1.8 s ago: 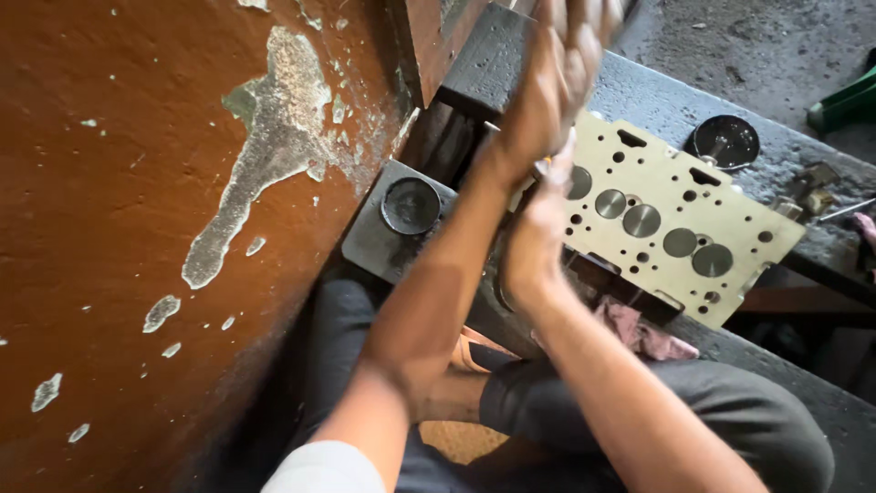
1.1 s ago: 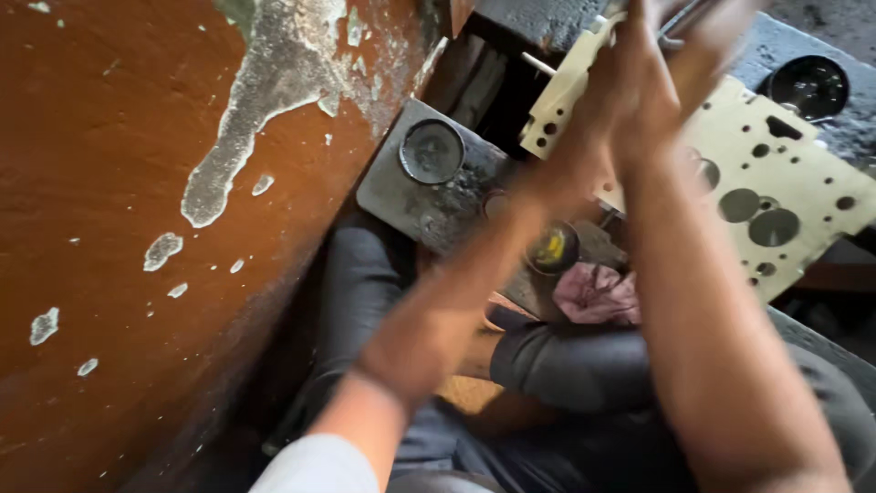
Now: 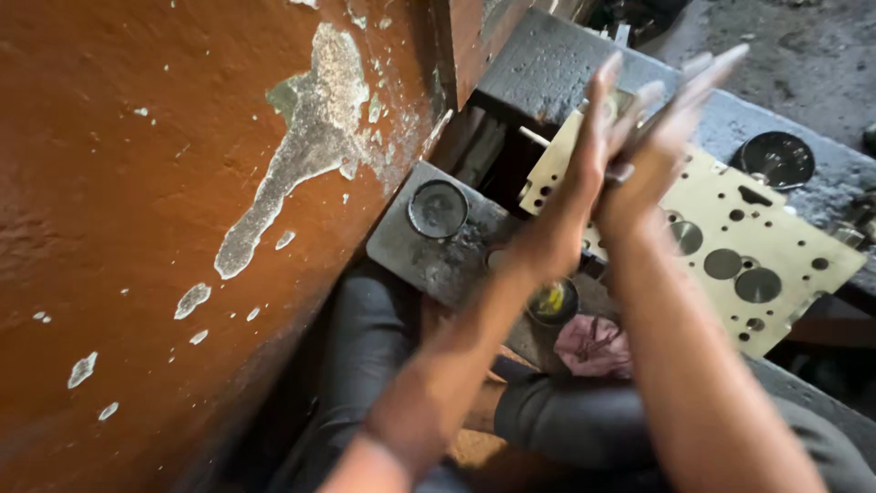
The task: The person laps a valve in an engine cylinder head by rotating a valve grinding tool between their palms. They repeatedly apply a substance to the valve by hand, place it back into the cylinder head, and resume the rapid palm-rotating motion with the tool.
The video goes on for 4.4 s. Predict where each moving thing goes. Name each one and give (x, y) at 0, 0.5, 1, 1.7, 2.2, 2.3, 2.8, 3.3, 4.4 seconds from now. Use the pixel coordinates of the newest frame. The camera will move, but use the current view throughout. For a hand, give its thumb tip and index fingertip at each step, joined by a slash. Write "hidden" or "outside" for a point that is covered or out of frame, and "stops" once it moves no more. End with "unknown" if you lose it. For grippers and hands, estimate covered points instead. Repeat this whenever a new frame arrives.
valve lapping stick with orange suction cup: (613, 175) (614, 166) (609, 168) (609, 173) (623, 155) (634, 139) (592, 173) (578, 192) (593, 176)
left hand: (600, 153)/(609, 73) (615, 215)/(601, 117) (612, 191)/(606, 99) (613, 135)/(615, 46) (624, 191)/(611, 100) (619, 182)/(619, 97) (626, 373)/(591, 279) (553, 365)/(536, 312) (558, 324)/(551, 289)
right hand: (691, 98)/(726, 59) (700, 99)/(722, 61) (717, 83)/(728, 39) (679, 120)/(701, 85) (719, 71)/(754, 31) (706, 83)/(731, 45) (787, 37)/(764, 17) (575, 183)/(584, 171) (588, 172)/(577, 163)

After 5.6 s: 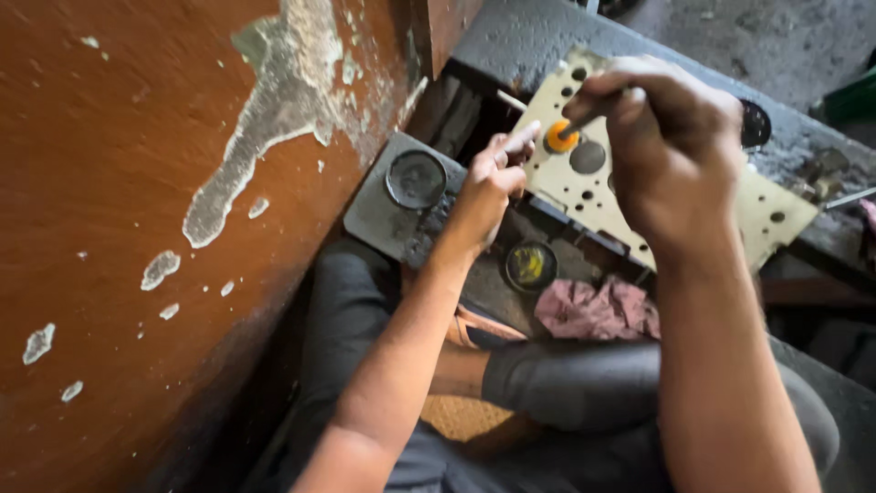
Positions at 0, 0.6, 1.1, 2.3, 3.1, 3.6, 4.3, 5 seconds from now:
valve lapping stick with orange suction cup: (575, 125) (571, 117) (567, 117) (596, 126) (599, 120) (593, 119) (608, 122) (576, 111)
left hand: (517, 178)/(539, 128) (517, 181)/(538, 128) (588, 346)/(593, 323) (618, 173)/(593, 64) (651, 159)/(612, 44) (673, 194)/(617, 77) (639, 181)/(636, 65) (564, 125)/(576, 47)
right hand: (579, 108)/(580, 95) (591, 92)/(582, 77) (559, 115)/(571, 114) outside (713, 15)/outside (729, 4)/outside (690, 29)/(698, 4) (619, 66)/(607, 70)

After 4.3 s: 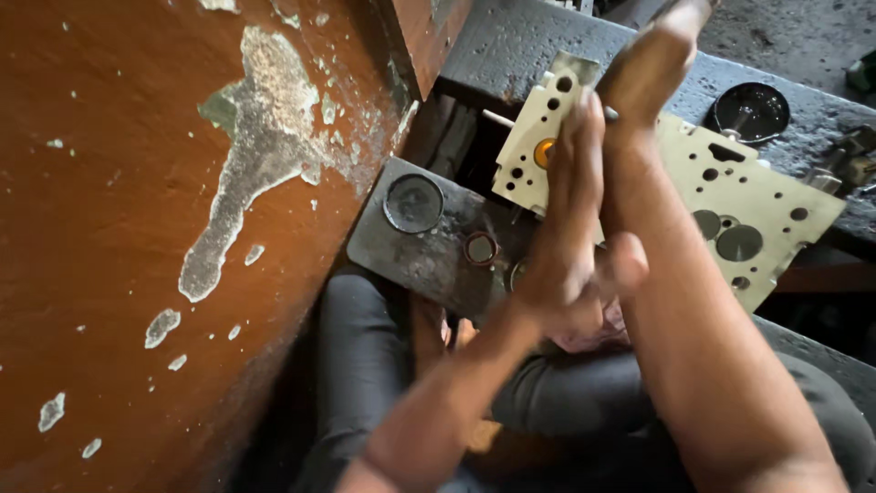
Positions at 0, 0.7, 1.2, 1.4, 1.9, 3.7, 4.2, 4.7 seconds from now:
valve lapping stick with orange suction cup: (575, 136) (544, 127) (540, 109) (512, 150) (552, 156) (563, 127) (512, 126) (544, 147)
left hand: (584, 215)/(570, 93) (510, 161)/(519, 75) (502, 166)/(495, 80) (498, 79)/(503, 19) (531, 128)/(540, 66) (506, 134)/(515, 72) (523, 178)/(513, 64) (467, 259)/(455, 216)
right hand: (643, 32)/(653, 1) (575, 80)/(571, 80) (586, 36)/(575, 53) (515, 128)/(514, 127) (547, 77)/(542, 82) unknown

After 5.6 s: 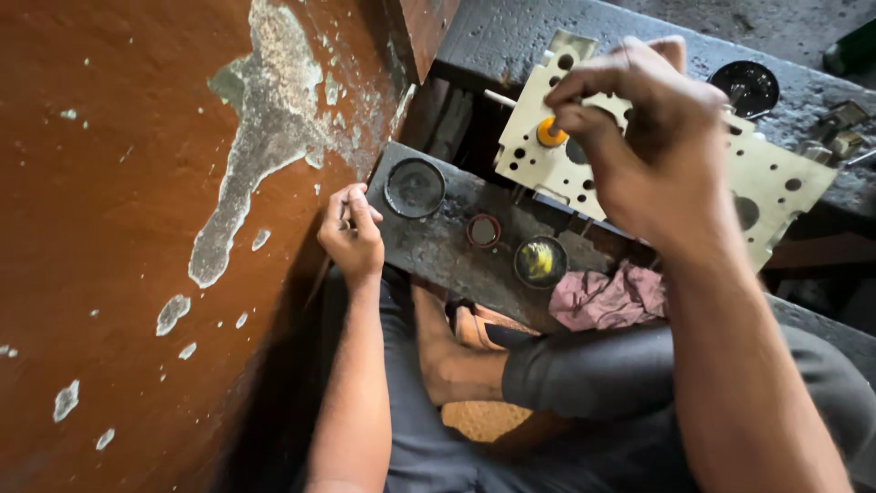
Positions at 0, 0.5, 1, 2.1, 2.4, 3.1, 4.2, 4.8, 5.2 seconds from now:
valve lapping stick with orange suction cup: (556, 126) (581, 106) (567, 113) (571, 108) (559, 115) (621, 81) (596, 75) (539, 118) (529, 108)
left hand: (357, 192)/(365, 189) (355, 191)/(363, 186) (356, 185)/(363, 182) (359, 188)/(366, 184) (352, 197)/(376, 191) (511, 117)/(548, 51) (590, 138)/(564, 37) (542, 51)/outside (544, 54)/outside
right hand: (557, 112)/(566, 106) (533, 123)/(582, 106) (571, 113)/(571, 105) (534, 108)/(585, 104) (605, 1)/(600, 95) outside (630, 1)/outside (579, 97)/(609, 48) (595, 68)/(622, 25)

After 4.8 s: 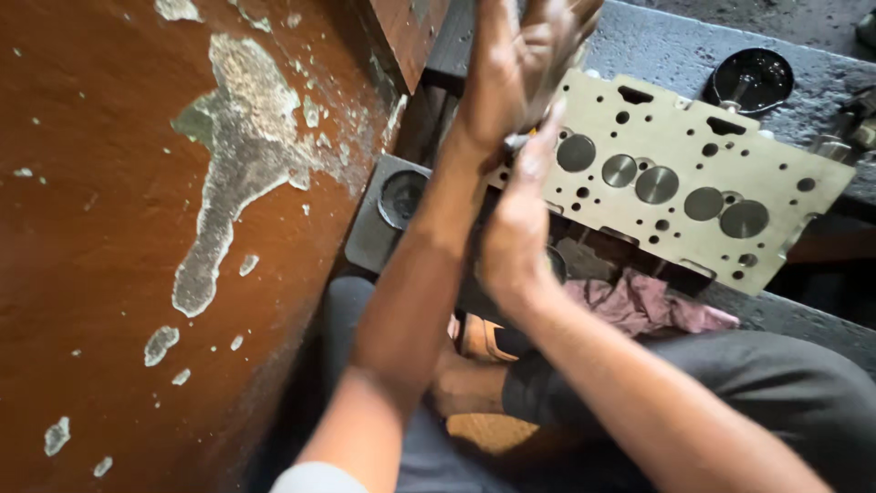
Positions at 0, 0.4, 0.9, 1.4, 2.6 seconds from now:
valve lapping stick with orange suction cup: (512, 144) (501, 133) (522, 143) (537, 128) (537, 128)
left hand: (502, 82)/(510, 15) (505, 85)/(517, 13) (486, 85)/(525, 45) (529, 307)/(518, 273) (553, 320)/(548, 282)
right hand: (552, 119)/(583, 64) (568, 87)/(597, 38) (559, 81)/(591, 41) (568, 68)/(557, 70) (544, 60)/(534, 65)

